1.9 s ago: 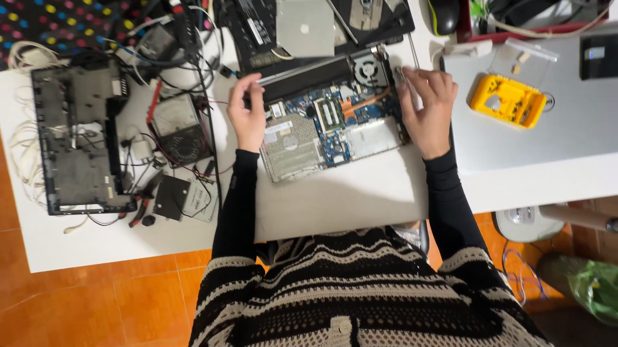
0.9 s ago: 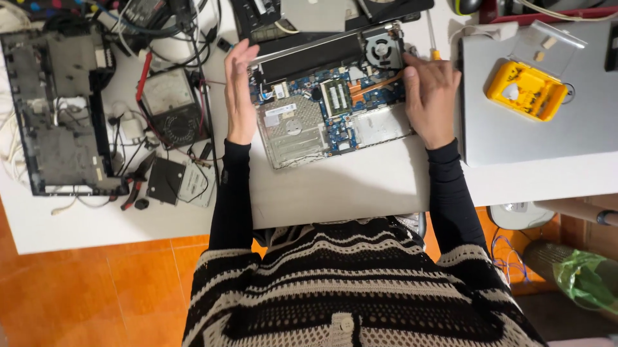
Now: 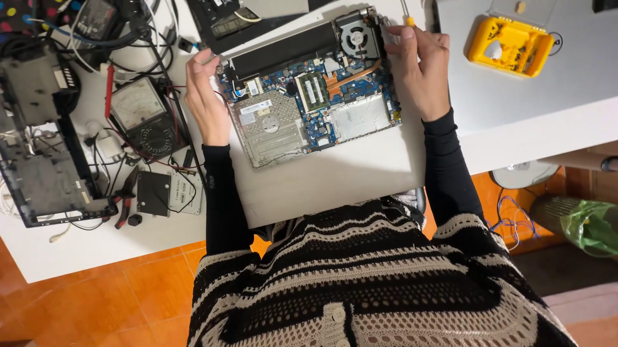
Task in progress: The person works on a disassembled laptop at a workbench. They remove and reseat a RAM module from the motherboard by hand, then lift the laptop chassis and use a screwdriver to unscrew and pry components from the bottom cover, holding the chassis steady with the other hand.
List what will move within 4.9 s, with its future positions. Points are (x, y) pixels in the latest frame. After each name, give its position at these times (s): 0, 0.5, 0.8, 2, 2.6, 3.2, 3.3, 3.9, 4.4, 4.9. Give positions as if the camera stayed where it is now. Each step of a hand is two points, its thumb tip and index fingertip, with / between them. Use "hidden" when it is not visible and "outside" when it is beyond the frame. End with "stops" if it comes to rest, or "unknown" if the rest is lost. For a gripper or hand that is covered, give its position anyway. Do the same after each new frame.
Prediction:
opened laptop with exposed blue motherboard: (309, 90) (304, 94) (304, 98) (307, 105) stops
left hand: (193, 68)/(208, 52) (187, 71)/(210, 72) (183, 76)/(208, 77) (206, 75)/(219, 74) (209, 73)/(219, 73) (321, 113)/(314, 94) (322, 116)/(312, 99) (311, 125)/(301, 97) (292, 177)/(242, 152) (289, 174)/(238, 152)
right hand: (406, 29)/(391, 28) (406, 31)/(390, 33) (404, 33)/(387, 38) (367, 73)/(373, 51) (375, 71)/(370, 64) (415, 38)/(414, 31) (417, 39)/(415, 33) (419, 41)/(417, 34) (419, 40)/(414, 32) (401, 116)/(399, 102)

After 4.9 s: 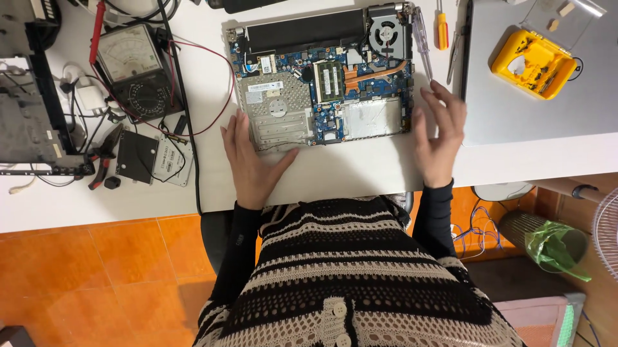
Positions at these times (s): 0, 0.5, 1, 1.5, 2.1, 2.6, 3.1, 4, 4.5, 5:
black laptop bottom cover: (21, 92) (21, 92) (21, 92) (21, 92) (21, 92) (21, 92) (21, 92) (21, 92) (21, 92) (6, 67)
left hand: (294, 149)/(246, 117) (298, 155)/(250, 115) (288, 150)/(257, 120) (281, 147)/(257, 123) (271, 136)/(246, 121) (263, 137)/(240, 121) (264, 135)/(242, 119) (204, 101)/(179, 81) (67, 131)/(26, 115) (62, 134)/(44, 122)
right hand: (422, 108)/(422, 93) (404, 122)/(412, 98) (409, 119)/(413, 97) (410, 118)/(414, 99) (427, 70)/(432, 57) outside outside (365, 90)/(364, 81) (369, 86)/(367, 75) (412, 58)/(408, 49)

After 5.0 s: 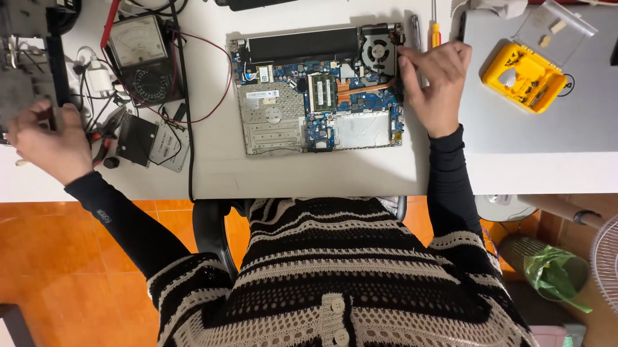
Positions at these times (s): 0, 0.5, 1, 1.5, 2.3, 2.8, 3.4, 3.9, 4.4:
black laptop bottom cover: (21, 56) (17, 55) (14, 69) outside outside outside outside outside outside
left hand: (67, 123)/(52, 110) (76, 115)/(61, 106) (66, 99)/(47, 97) (50, 88)/(35, 89) (291, 39)/(285, 24) (195, 2)/outside outside/(206, 1) (155, 1)/outside (144, 1)/outside
right hand: (406, 60)/(403, 52) (410, 58)/(407, 53) (409, 67)/(405, 57) (404, 60)/(400, 52) (455, 21)/outside (481, 7)/outside (473, 7)/outside (420, 24)/outside outside

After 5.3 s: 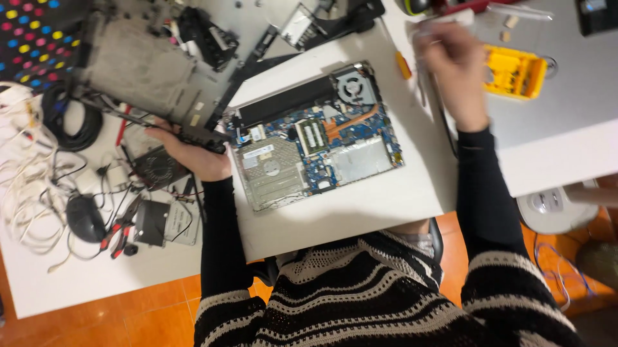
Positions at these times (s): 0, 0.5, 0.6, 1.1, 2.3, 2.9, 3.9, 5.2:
black laptop bottom cover: (198, 46) (206, 51) (207, 51) (220, 59) (230, 53) (224, 50) (226, 45) (222, 52)
clear-handled screwdriver: (427, 40) (374, 53) (368, 61) (357, 69) (363, 62) (375, 51) (378, 50) (362, 67)
left hand: (149, 132)/(165, 103) (146, 140)/(162, 101) (149, 143)/(163, 106) (165, 151)/(178, 116) (176, 154)/(185, 116) (169, 142)/(184, 109) (170, 142)/(183, 111) (172, 149)/(181, 117)
right hand: (427, 46)/(426, 39) (392, 63)/(398, 49) (378, 75)/(383, 57) (365, 83)/(368, 63) (371, 78)/(374, 59) (384, 70)/(388, 52) (386, 67)/(393, 52) (373, 79)/(373, 65)

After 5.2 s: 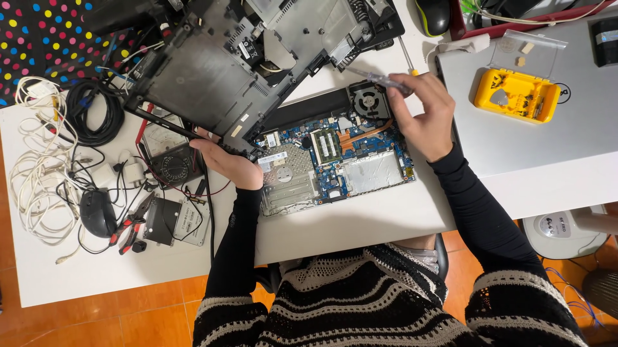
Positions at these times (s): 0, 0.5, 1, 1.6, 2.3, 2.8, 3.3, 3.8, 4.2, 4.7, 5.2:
black laptop bottom cover: (249, 58) (247, 56) (251, 51) (281, 65) (238, 72) (230, 72) (207, 83) (188, 79) (190, 80) (198, 82) (202, 82)
clear-handled screwdriver: (380, 79) (382, 80) (383, 78) (368, 106) (326, 123) (316, 123) (330, 117) stops
left hand: (194, 146)/(204, 117) (196, 149)/(203, 121) (196, 146)/(217, 122) (212, 135)/(228, 114) (268, 131)/(263, 120) (277, 132)/(279, 132) (268, 131)/(268, 123) (268, 133)/(262, 118) (271, 134)/(272, 124) (276, 136)/(270, 123) (280, 137)/(274, 123)
right hand: (393, 90)/(394, 77) (389, 91)/(392, 77) (393, 90)/(397, 75) (381, 122)/(385, 106) (343, 137)/(338, 118) (339, 137)/(333, 120) (349, 129)/(344, 114) stops

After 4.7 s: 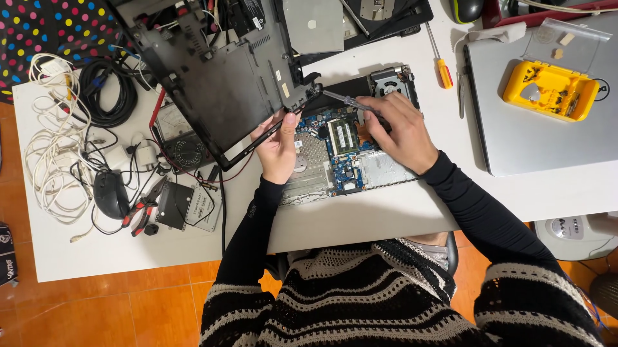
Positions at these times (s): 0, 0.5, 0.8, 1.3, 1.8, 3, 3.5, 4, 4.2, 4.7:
black laptop bottom cover: (214, 56) (218, 56) (216, 54) (221, 52) (220, 53) (209, 51) (210, 43) (237, 40) stops
left hand: (293, 117)/(286, 102) (297, 118)/(290, 103) (297, 117)/(288, 102) (299, 118)/(290, 106) (298, 118)/(286, 105) (287, 115)/(284, 107) (271, 118)/(261, 110) (260, 113)/(258, 102) stops
right hand: (367, 115)/(363, 99) (368, 113)/(363, 98) (366, 115)/(362, 99) (365, 117)/(360, 99) (373, 110)/(370, 96) (367, 116)/(364, 101) (374, 109)/(371, 95) (381, 111)/(376, 98) stops

